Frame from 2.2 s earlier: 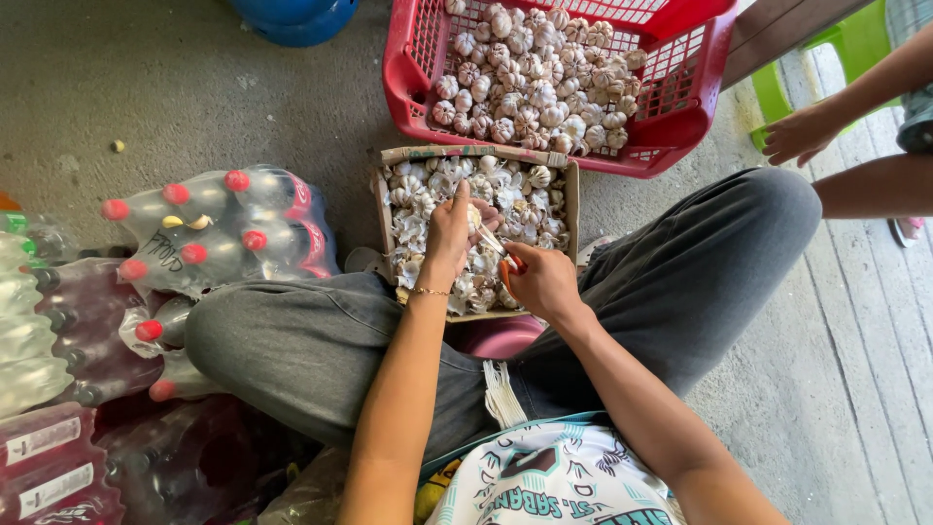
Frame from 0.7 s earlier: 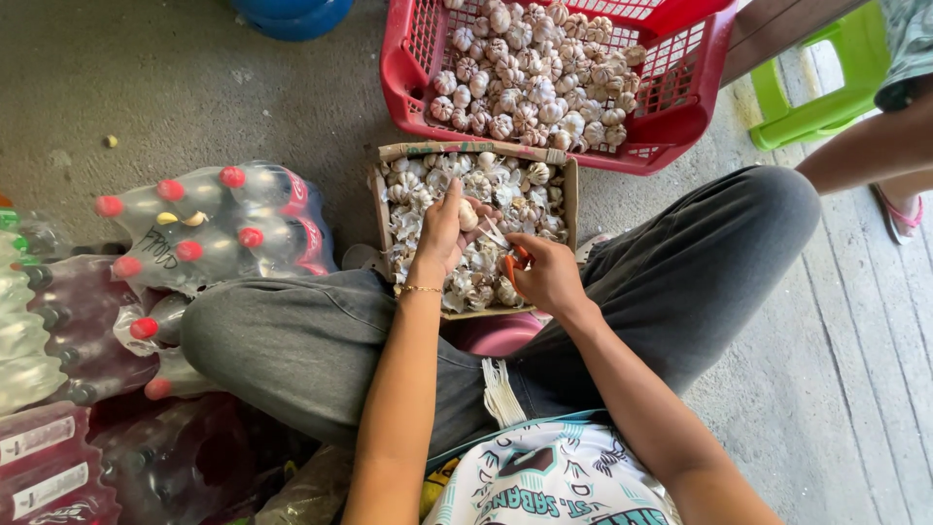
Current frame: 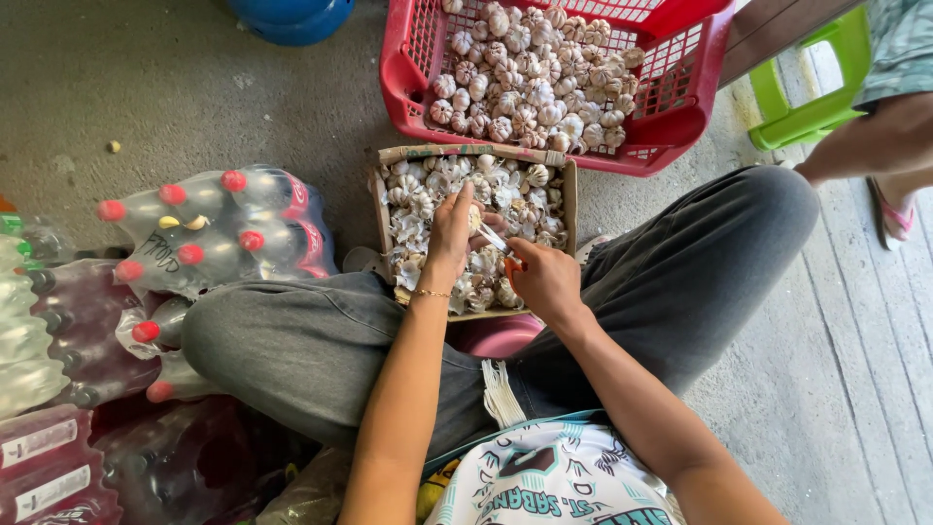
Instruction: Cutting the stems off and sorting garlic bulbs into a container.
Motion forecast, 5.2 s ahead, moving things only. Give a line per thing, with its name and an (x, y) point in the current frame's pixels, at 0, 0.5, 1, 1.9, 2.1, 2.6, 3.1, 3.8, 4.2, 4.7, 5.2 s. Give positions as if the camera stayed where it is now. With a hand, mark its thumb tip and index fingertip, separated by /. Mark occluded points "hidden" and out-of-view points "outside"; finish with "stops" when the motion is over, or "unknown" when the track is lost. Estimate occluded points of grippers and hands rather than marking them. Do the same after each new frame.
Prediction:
left hand: (465, 182)/(481, 204) (455, 179)/(477, 200) (476, 184)/(484, 194) (484, 193)/(478, 210) (474, 189)/(479, 202) (481, 193)/(483, 195) (484, 196)/(485, 191) (485, 193)/(480, 201) (492, 197)/(488, 204) (452, 183)/(483, 195) (461, 185)/(488, 192)
right hand: (507, 261)/(509, 243) (500, 264)/(501, 253) (505, 255)/(512, 235) (509, 258)/(517, 238) (504, 262)/(508, 250) (500, 263)/(502, 253) (507, 260)/(512, 245) (512, 254)/(521, 234) (510, 254)/(512, 246) (512, 239)/(516, 212) (509, 247)/(510, 225)

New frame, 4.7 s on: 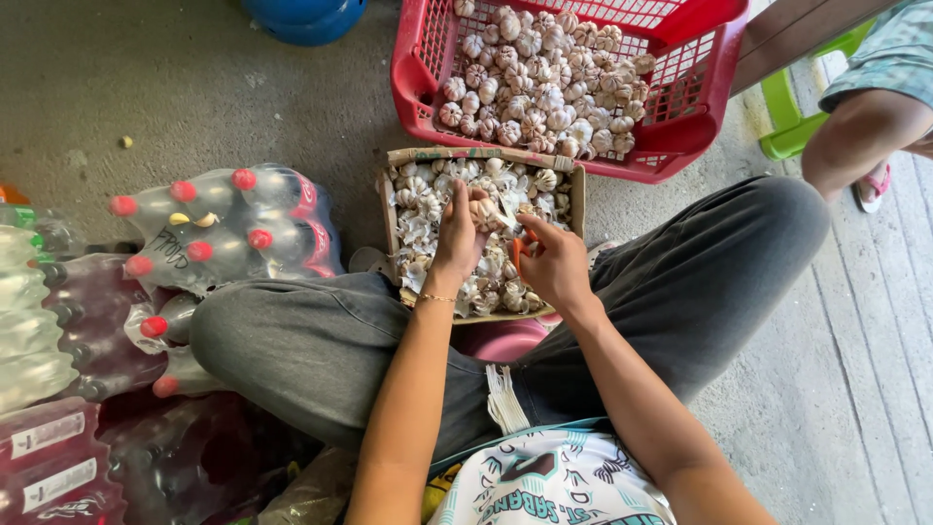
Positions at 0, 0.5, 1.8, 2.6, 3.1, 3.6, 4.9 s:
orange-handled scissors: (516, 242) (512, 244) (517, 250) (526, 225) (549, 227) (565, 226) (520, 246)
left hand: (456, 184)/(487, 197) (465, 187)/(492, 194) (475, 185)/(497, 194) (500, 201)/(511, 213) (472, 205)/(473, 212) (450, 229)/(434, 222) (481, 214)/(490, 192)
right hand: (515, 241)/(519, 215) (512, 249)/(513, 228) (511, 250)/(516, 233) (517, 226)/(527, 203) (528, 228)/(538, 217) (547, 214)/(554, 202) (515, 254)/(523, 229)

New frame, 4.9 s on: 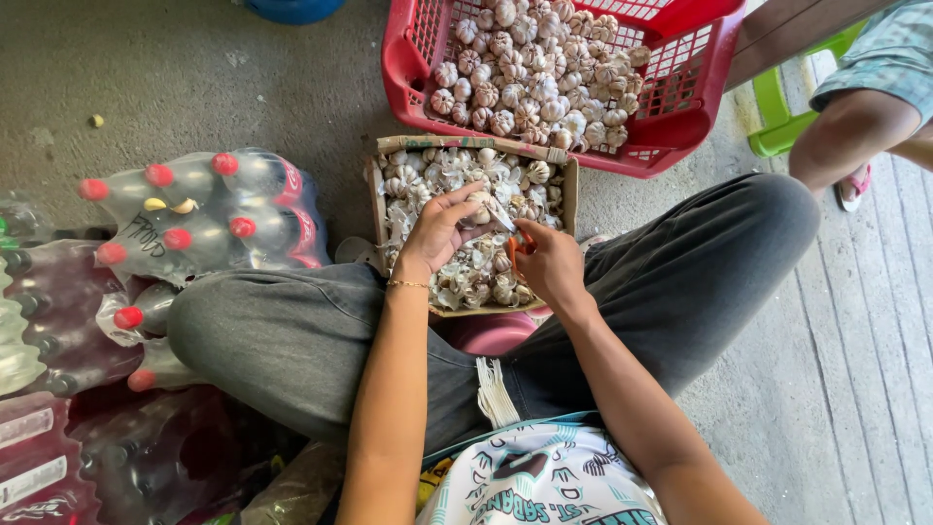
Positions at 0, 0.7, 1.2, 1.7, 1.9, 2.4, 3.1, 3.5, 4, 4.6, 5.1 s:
left hand: (474, 205)/(483, 182) (467, 190)/(478, 176) (474, 192)/(490, 203) (467, 184)/(488, 194) (456, 180)/(489, 199) (463, 181)/(492, 198) (460, 182)/(481, 217) (475, 184)/(494, 203) (472, 193)/(477, 190) (467, 186)/(485, 196) (464, 183)/(474, 195)
right hand: (508, 246)/(516, 220) (504, 246)/(512, 220) (504, 251)/(508, 226) (498, 250)/(506, 228) (504, 251)/(509, 232) (505, 247)/(512, 228) (500, 259)/(501, 237) (502, 254)/(502, 242) (502, 251)/(508, 226) stops

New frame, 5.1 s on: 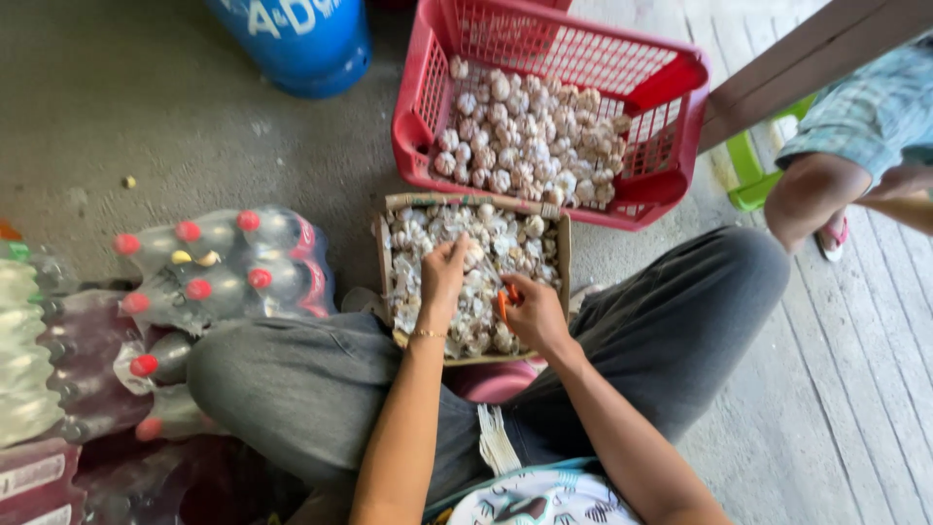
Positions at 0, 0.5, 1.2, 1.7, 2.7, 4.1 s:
orange-handled scissors: (504, 295) (499, 290) (503, 277) (503, 253) stops
garlic bulb: (471, 252) (465, 241) (471, 243) (465, 229) (463, 236) (458, 232)
left hand: (465, 237)/(475, 249) (470, 240)/(466, 228) (452, 216)/(476, 223) (453, 213)/(456, 215) (454, 217)/(463, 211) (440, 210)/(454, 218)
right hand: (494, 296)/(500, 278) (492, 297)/(499, 273) (500, 284)/(484, 266) (495, 261)/(503, 240) (500, 256)/(500, 243) (493, 258)/(495, 239)

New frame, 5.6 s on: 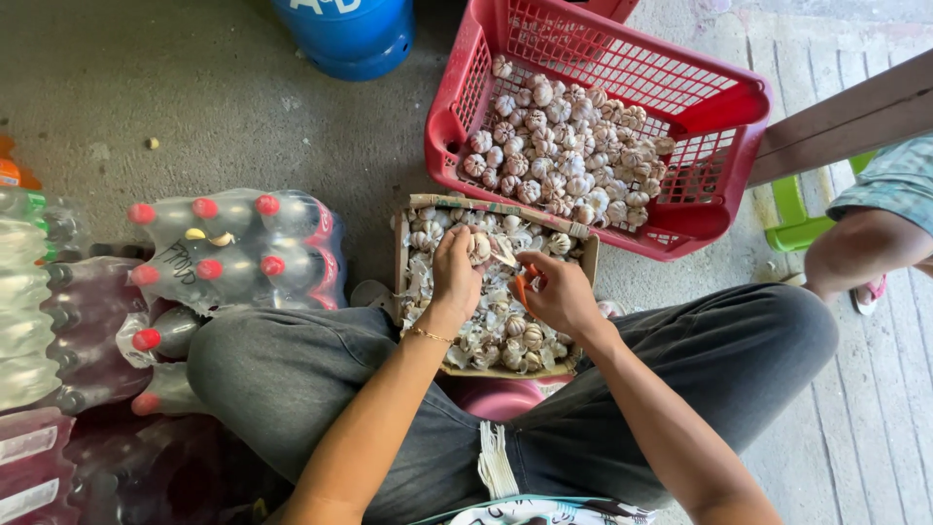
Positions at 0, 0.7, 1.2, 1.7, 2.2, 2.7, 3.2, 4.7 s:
garlic bulb: (478, 248) (475, 247) (476, 245) (480, 250) (486, 252) (484, 252) (497, 261) hidden
left hand: (465, 230)/(476, 232) (466, 223)/(471, 233) (471, 221)/(473, 229) (470, 226)/(480, 224) (474, 224)/(494, 235) (466, 221)/(478, 245) (485, 232)/(500, 254) (498, 261)/(492, 231)
right hand: (513, 281)/(519, 258) (508, 291)/(509, 268) (512, 290)/(513, 272) (511, 287)/(512, 266) (514, 282)/(515, 257) (512, 287)/(513, 261) (512, 277)/(526, 243) (532, 273)/(529, 248)

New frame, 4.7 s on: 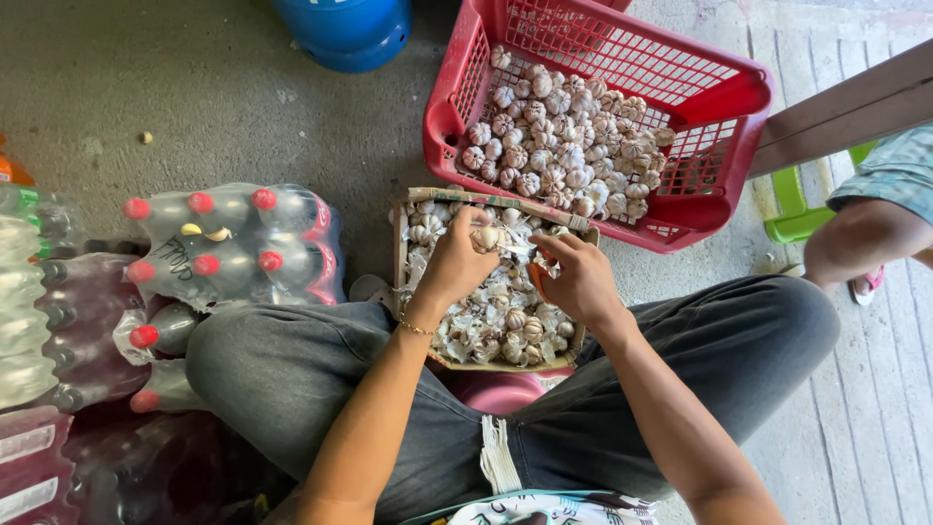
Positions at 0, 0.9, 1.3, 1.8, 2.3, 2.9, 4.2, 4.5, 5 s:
orange-handled scissors: (538, 265) (534, 278) (527, 278) (533, 277) (538, 273) (524, 281) (535, 286) (543, 293) (537, 276)
garlic bulb: (485, 238) (488, 242) (480, 241) (484, 245) (479, 242) (481, 244) (487, 239) (491, 261) (485, 239)
left hand: (498, 252)/(491, 222) (480, 254)/(495, 237) (496, 230)/(490, 244) (481, 222)/(488, 234) (475, 219)/(480, 231) (487, 231)/(483, 241) (504, 224)/(493, 250) (499, 239)/(498, 251) (481, 218)/(492, 225)
right hand: (532, 265)/(529, 239) (532, 284)/(533, 266) (526, 281)/(526, 266) (518, 292)/(517, 293) (527, 285)/(535, 260) (522, 283)/(527, 275) (535, 296)/(534, 277) (534, 302)/(532, 296) (528, 288)/(531, 267)

